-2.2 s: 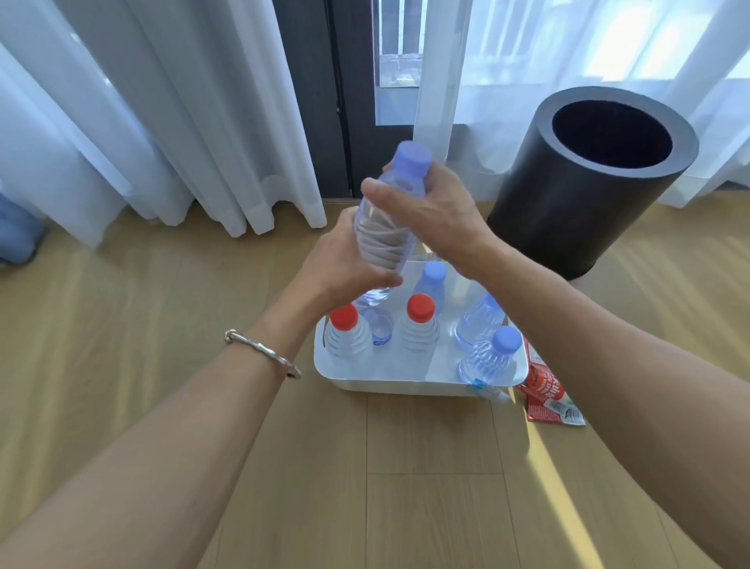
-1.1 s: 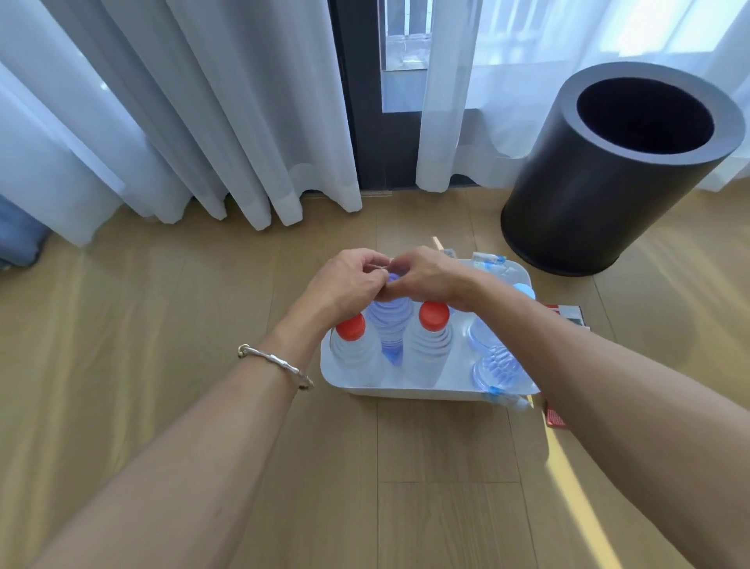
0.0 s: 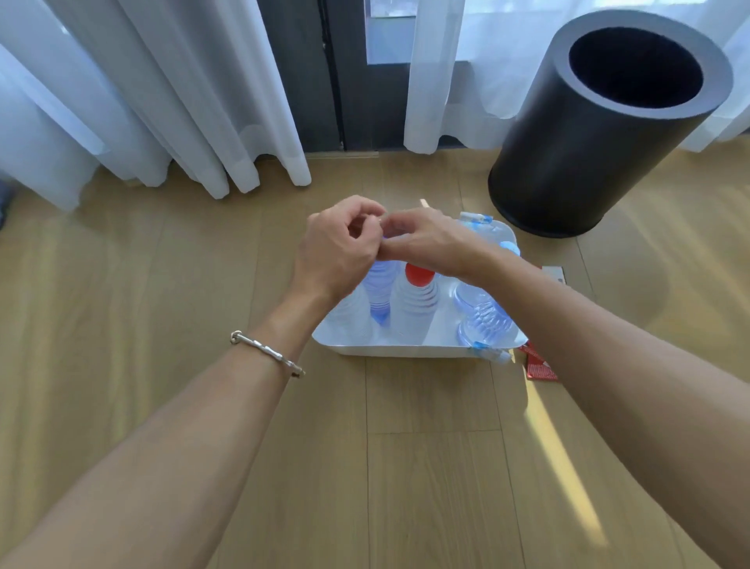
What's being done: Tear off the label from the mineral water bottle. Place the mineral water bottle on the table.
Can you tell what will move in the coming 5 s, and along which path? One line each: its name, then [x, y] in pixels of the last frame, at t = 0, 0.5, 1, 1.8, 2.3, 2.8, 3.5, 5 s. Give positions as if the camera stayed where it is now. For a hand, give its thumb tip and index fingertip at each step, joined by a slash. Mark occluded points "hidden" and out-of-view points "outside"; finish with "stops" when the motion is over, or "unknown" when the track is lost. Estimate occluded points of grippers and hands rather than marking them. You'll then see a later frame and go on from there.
purple-capped ribbed water bottle: [381, 282] [376, 260] [376, 260] [376, 260] hidden hidden hidden hidden
red-capped clear water bottle: [348, 314] [353, 299] [345, 300] hidden hidden hidden hidden hidden
red-capped clear water bottle: [414, 305] [417, 293] [402, 291] hidden hidden hidden hidden hidden
left hand: [371, 213]/[382, 207] [406, 297]/[323, 243] [379, 306]/[344, 277] unknown
right hand: [364, 246]/[367, 247] [375, 322]/[411, 260] [385, 316]/[400, 272] unknown

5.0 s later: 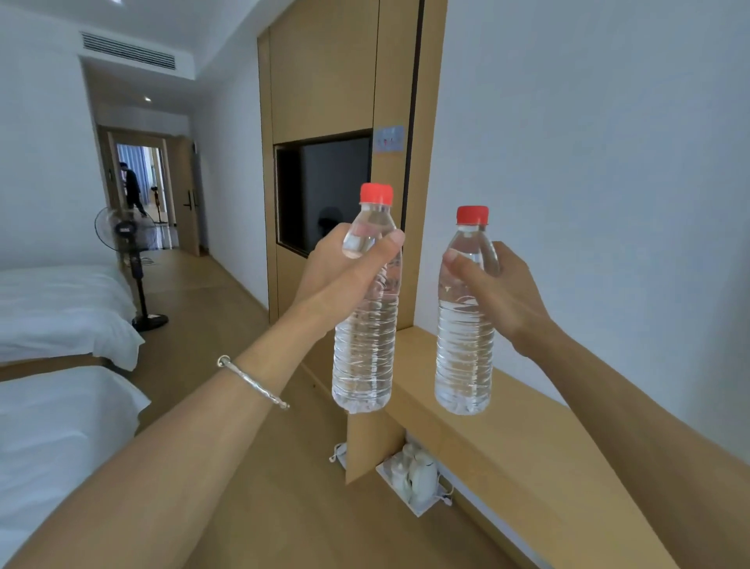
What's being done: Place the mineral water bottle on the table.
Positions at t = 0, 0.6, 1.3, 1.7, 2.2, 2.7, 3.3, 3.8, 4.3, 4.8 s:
red-capped clear water bottle: [368, 303] [387, 285] [395, 259] [392, 248] [401, 267] [415, 282] [416, 313] [422, 317] stops
red-capped clear water bottle: [466, 314] [444, 288] [432, 255] [418, 244] [422, 267] [434, 282] [430, 311] [431, 316] stops
left hand: [396, 228]/[386, 236] [407, 241]/[398, 246] [414, 229]/[401, 231] [404, 226]/[398, 225] [410, 247]/[405, 245] [427, 265]/[421, 264] [421, 298]/[418, 295] [426, 304]/[425, 299] [427, 304]/[426, 302] [426, 293]/[425, 289]
right hand: [446, 250]/[457, 253] [431, 251]/[438, 254] [421, 229]/[423, 231] [409, 224]/[417, 226] [413, 248]/[424, 249] [426, 267]/[436, 267] [422, 299]/[435, 299] [424, 305]/[437, 304] [424, 306]/[438, 305] [422, 305]/[442, 308]

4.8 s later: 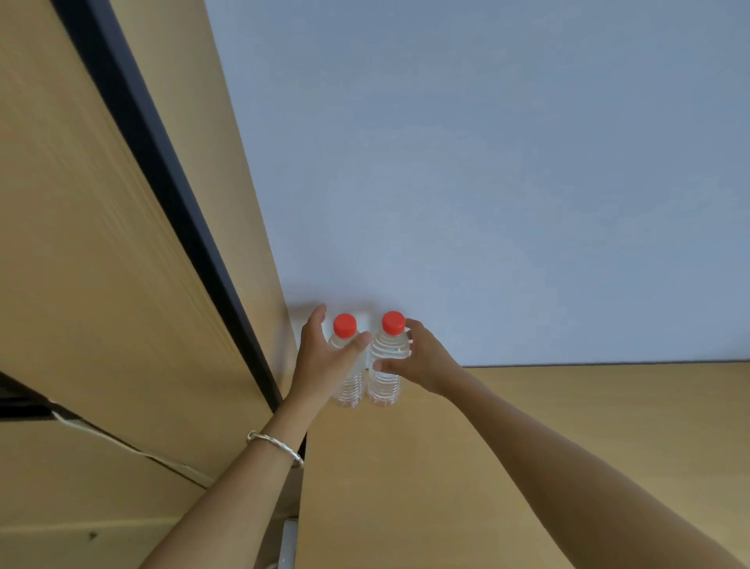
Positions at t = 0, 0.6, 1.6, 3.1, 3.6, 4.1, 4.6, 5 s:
left hand: [366, 331]/[326, 302] [574, 264]/[552, 230] unknown
right hand: [373, 366]/[397, 324] [617, 330]/[629, 273] unknown

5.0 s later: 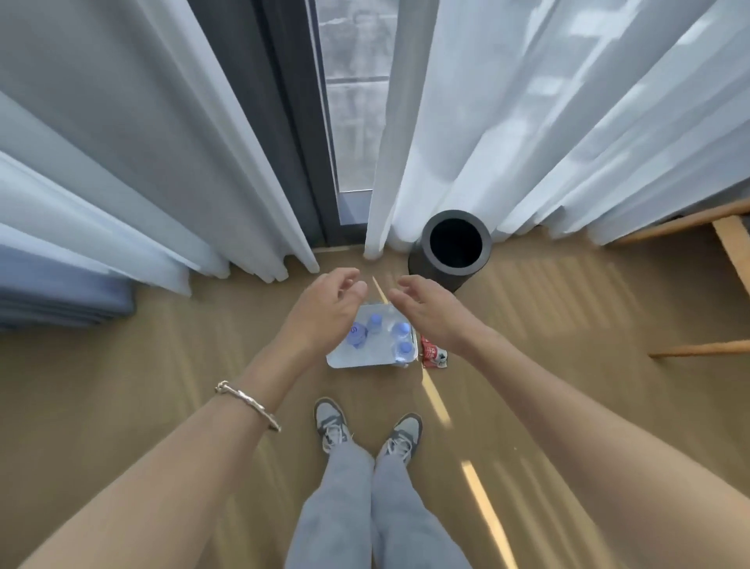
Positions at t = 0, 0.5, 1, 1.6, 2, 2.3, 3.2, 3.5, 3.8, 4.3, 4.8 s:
purple-capped ribbed water bottle: [355, 336] [355, 336] [355, 336] [355, 336] [358, 333] [350, 332] [328, 212] [272, 83] hidden hidden hidden
small blue-capped water bottle: [375, 323] [375, 323] [375, 323] [375, 323] [372, 327] [377, 329] [388, 217] [410, 75] hidden hidden hidden
left hand: [360, 278]/[360, 266] [354, 307]/[355, 303] [353, 322]/[354, 319] [362, 333]/[359, 321] [354, 331]/[355, 325] [346, 326]/[347, 319] [329, 191]/[324, 185] outside unknown
right hand: [388, 287]/[396, 276] [397, 327]/[402, 326] [376, 330]/[384, 327] [366, 321]/[371, 308] [374, 331]/[375, 324] [373, 327]/[377, 320] [374, 192]/[377, 184] outside unknown

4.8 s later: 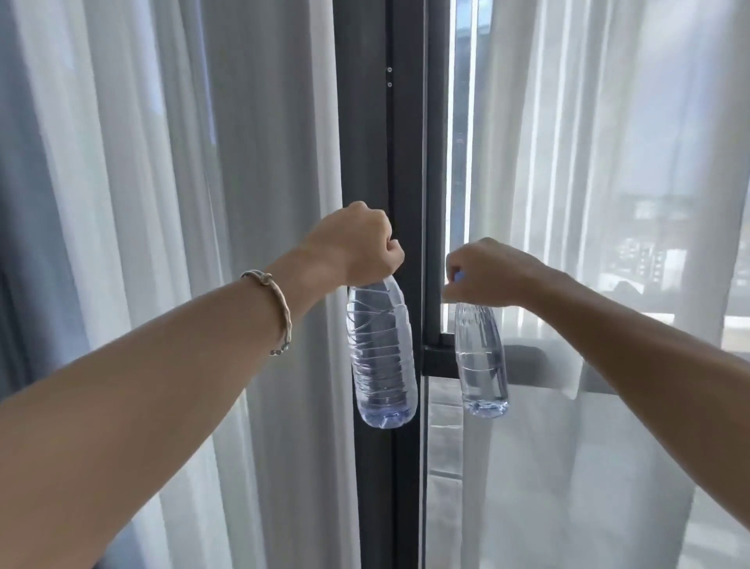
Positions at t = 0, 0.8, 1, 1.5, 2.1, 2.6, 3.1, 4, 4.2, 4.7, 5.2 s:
purple-capped ribbed water bottle: [381, 345] outside outside hidden hidden hidden hidden hidden hidden hidden hidden
small blue-capped water bottle: [479, 352] [44, 397] outside hidden hidden hidden hidden hidden hidden hidden hidden
left hand: [389, 238]/[365, 255] outside outside unknown
right hand: [446, 287]/[459, 291] outside/[22, 314] outside unknown

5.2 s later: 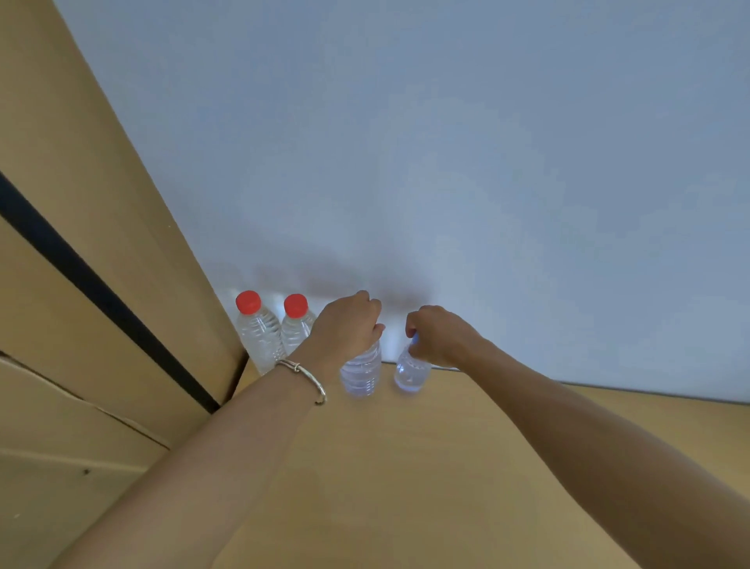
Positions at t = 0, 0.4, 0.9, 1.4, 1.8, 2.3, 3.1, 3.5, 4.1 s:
left hand: [380, 316]/[365, 310] [376, 316]/[362, 309] [381, 319]/[361, 305] [396, 257]/[382, 263] [455, 237]/[443, 244] [697, 294]/[663, 285] unknown
right hand: [416, 344]/[409, 334] [406, 342]/[401, 330] [394, 343]/[392, 329] [394, 299]/[408, 284] [439, 291]/[452, 274] [660, 358]/[666, 327] unknown

